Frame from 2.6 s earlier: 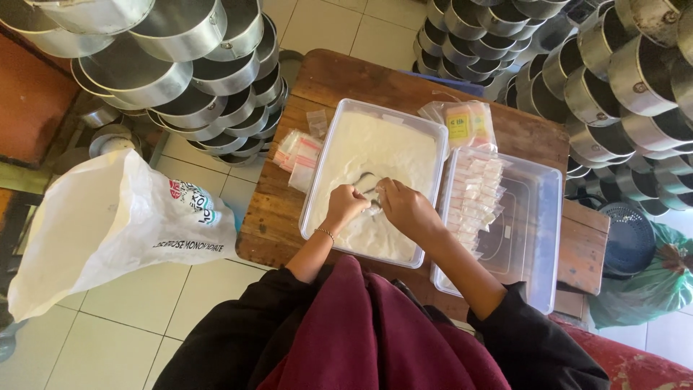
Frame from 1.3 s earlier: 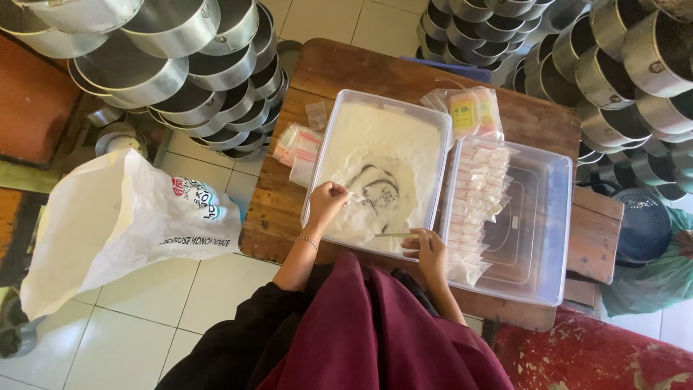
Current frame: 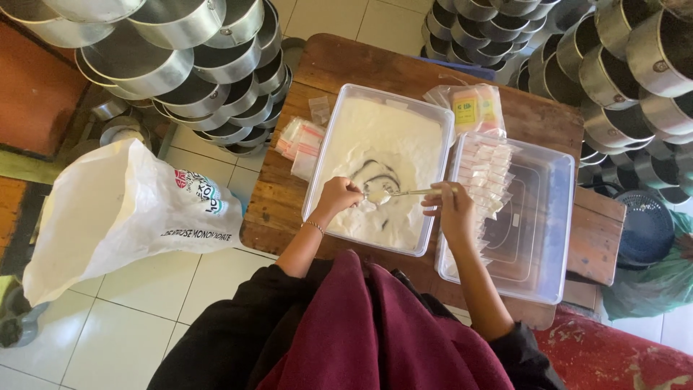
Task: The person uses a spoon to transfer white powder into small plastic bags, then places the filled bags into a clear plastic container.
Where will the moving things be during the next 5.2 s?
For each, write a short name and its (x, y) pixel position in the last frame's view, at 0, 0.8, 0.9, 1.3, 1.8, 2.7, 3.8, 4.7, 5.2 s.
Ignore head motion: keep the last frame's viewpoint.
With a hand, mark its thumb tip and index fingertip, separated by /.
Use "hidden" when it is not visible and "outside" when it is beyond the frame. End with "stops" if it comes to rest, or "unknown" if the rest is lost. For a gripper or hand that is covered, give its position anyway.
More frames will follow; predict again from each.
metal spoon: (412, 193) (403, 184) (401, 185) (389, 188) (374, 183) (408, 175) (388, 235) stops
small clear zip bag: (366, 203) (369, 206) (370, 206) (372, 203) (370, 194) (369, 196) (387, 200) stops
left hand: (358, 200)/(359, 197) (364, 196)/(361, 196) (365, 196)/(362, 196) (366, 197)/(364, 198) (374, 194)/(370, 198) (365, 191)/(363, 194) (372, 193)/(371, 193) (383, 190)/(386, 189) (387, 189)/(387, 187)
right hand: (449, 185)/(436, 185) (430, 170)/(420, 173) (424, 171)/(416, 175) (392, 178)/(394, 179) (385, 186)/(388, 187) (414, 175)/(411, 172) (397, 214)/(404, 199) (400, 189)/(400, 185) (392, 191)/(392, 191)

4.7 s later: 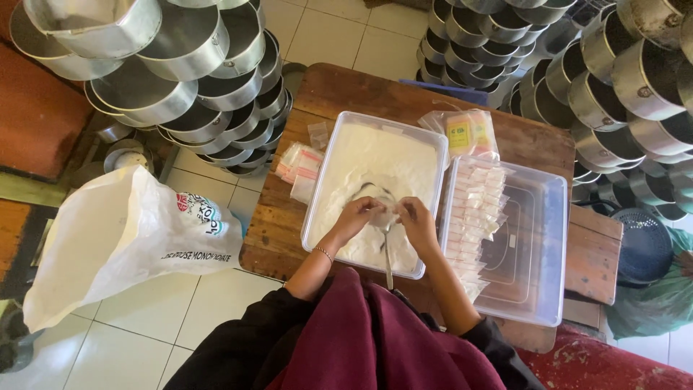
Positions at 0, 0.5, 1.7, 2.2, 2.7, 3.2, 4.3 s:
small clear zip bag: (386, 214) (383, 216) (385, 221) (390, 225) (406, 230) (465, 242) (493, 238)
left hand: (381, 208)/(384, 206) (385, 207)/(385, 204) (383, 213)/(383, 215) (387, 214)/(385, 217) (407, 215)/(405, 214) (466, 234)/(462, 231) (479, 256)/(490, 240)
right hand: (398, 207)/(398, 203) (390, 208)/(391, 208) (386, 212)/(389, 216) (403, 216)/(395, 217) (408, 229)/(411, 227) (473, 243)/(473, 246) (490, 239)/(502, 236)

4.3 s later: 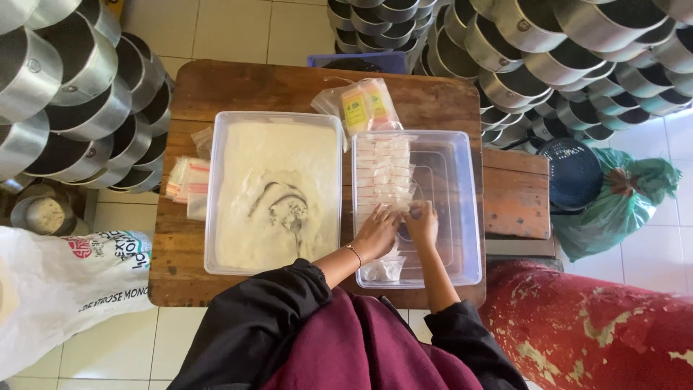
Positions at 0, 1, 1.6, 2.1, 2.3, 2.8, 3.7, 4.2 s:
small clear zip bag: hidden hidden hidden (179, 209) (176, 209) (161, 209) (234, 223) (257, 227)
left hand: (390, 235)/(399, 216) (169, 213)/(166, 209) (174, 216)/(169, 211) (177, 215)/(177, 215) (176, 214)/(177, 213) (153, 215)/(150, 212) (224, 227)/(226, 224) (250, 237)/(247, 225)
right hand: (402, 214)/(414, 208) (201, 207)/(191, 202) (193, 203)/(191, 188) (186, 204)/(186, 197) (181, 206)/(181, 200) (172, 200)/(176, 199) (245, 222)/(246, 229) (263, 238)/(269, 238)

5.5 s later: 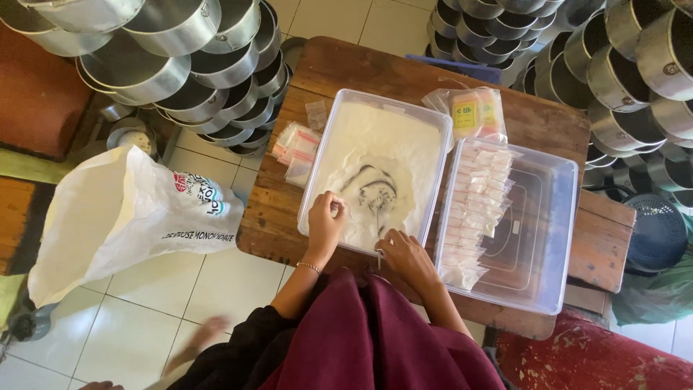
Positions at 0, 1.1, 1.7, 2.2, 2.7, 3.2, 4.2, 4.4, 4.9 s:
metal spoon: (380, 246) (385, 229) (396, 235) (391, 237) (394, 224) (384, 206) (385, 195) (402, 201) (383, 235)
small clear zip bag: (340, 210) (313, 211) (324, 210) (328, 213) (336, 214) (349, 212) (349, 203) (328, 190) (324, 203)
left hand: (343, 207)/(342, 204) (319, 206)/(315, 202) (330, 210)/(326, 206) (332, 213)/(330, 210) (339, 212)/(337, 209) (350, 211)/(347, 208) (347, 201)/(345, 198) (323, 187)/(321, 183) (325, 200)/(321, 196)
right hand: (387, 251)/(384, 248) (406, 223)/(394, 223) (424, 232)/(412, 233) (425, 233)/(414, 234) (429, 218)/(416, 220) (411, 196)/(398, 202) (394, 193)/(386, 202) (437, 195)/(414, 201) (399, 225)/(382, 234)

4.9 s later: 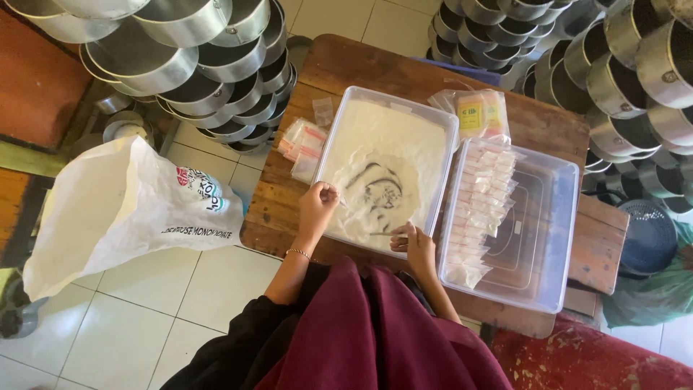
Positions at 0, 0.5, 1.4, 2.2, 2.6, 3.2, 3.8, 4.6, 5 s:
metal spoon: (392, 234) (406, 239) (411, 239) (401, 212) (384, 213) (377, 205) (392, 231) (396, 242) (396, 242)
small clear zip bag: (339, 200) (346, 206) (358, 218) (368, 221) (370, 215) (371, 210) (363, 196) (379, 209) (378, 210)
left hand: (340, 198)/(336, 193) (345, 204)/(342, 199) (357, 214)/(355, 209) (364, 216)/(363, 212) (367, 213)/(365, 207) (365, 204)/(362, 204) (366, 193)/(361, 191) (378, 198)/(379, 194) (378, 198)/(378, 197)
right hand: (413, 224)/(395, 233) (437, 231)/(420, 239) (454, 230)/(435, 237) (428, 198)/(416, 209) (394, 204)/(393, 207) (384, 202)/(389, 205) (379, 258)/(389, 249) (391, 204)/(391, 204) (386, 200)/(389, 201)

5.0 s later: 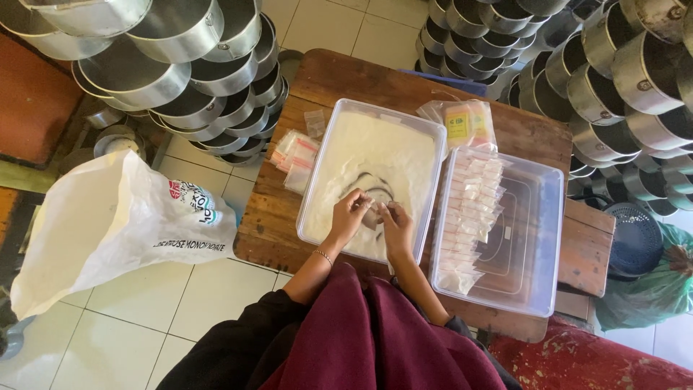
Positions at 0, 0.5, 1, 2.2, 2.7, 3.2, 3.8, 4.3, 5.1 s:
small clear zip bag: (374, 213) (377, 212) (387, 215) (451, 241) (501, 249) (485, 237) hidden hidden hidden
left hand: (373, 202)/(373, 201) (373, 200)/(375, 205) (382, 225)/(379, 216) (447, 230)/(450, 224) (483, 253)/(488, 250) (480, 257)/(481, 246) (472, 228)/(472, 219) (352, 177)/(346, 176) (296, 201)/(292, 188)
right hand: (381, 204)/(384, 205) (388, 200)/(386, 201) (398, 202)/(400, 202) (449, 243)/(456, 238) (499, 248)/(502, 246) (477, 242)/(489, 237) (487, 221)/(496, 222) (353, 194)/(355, 189) (302, 180)/(304, 165)

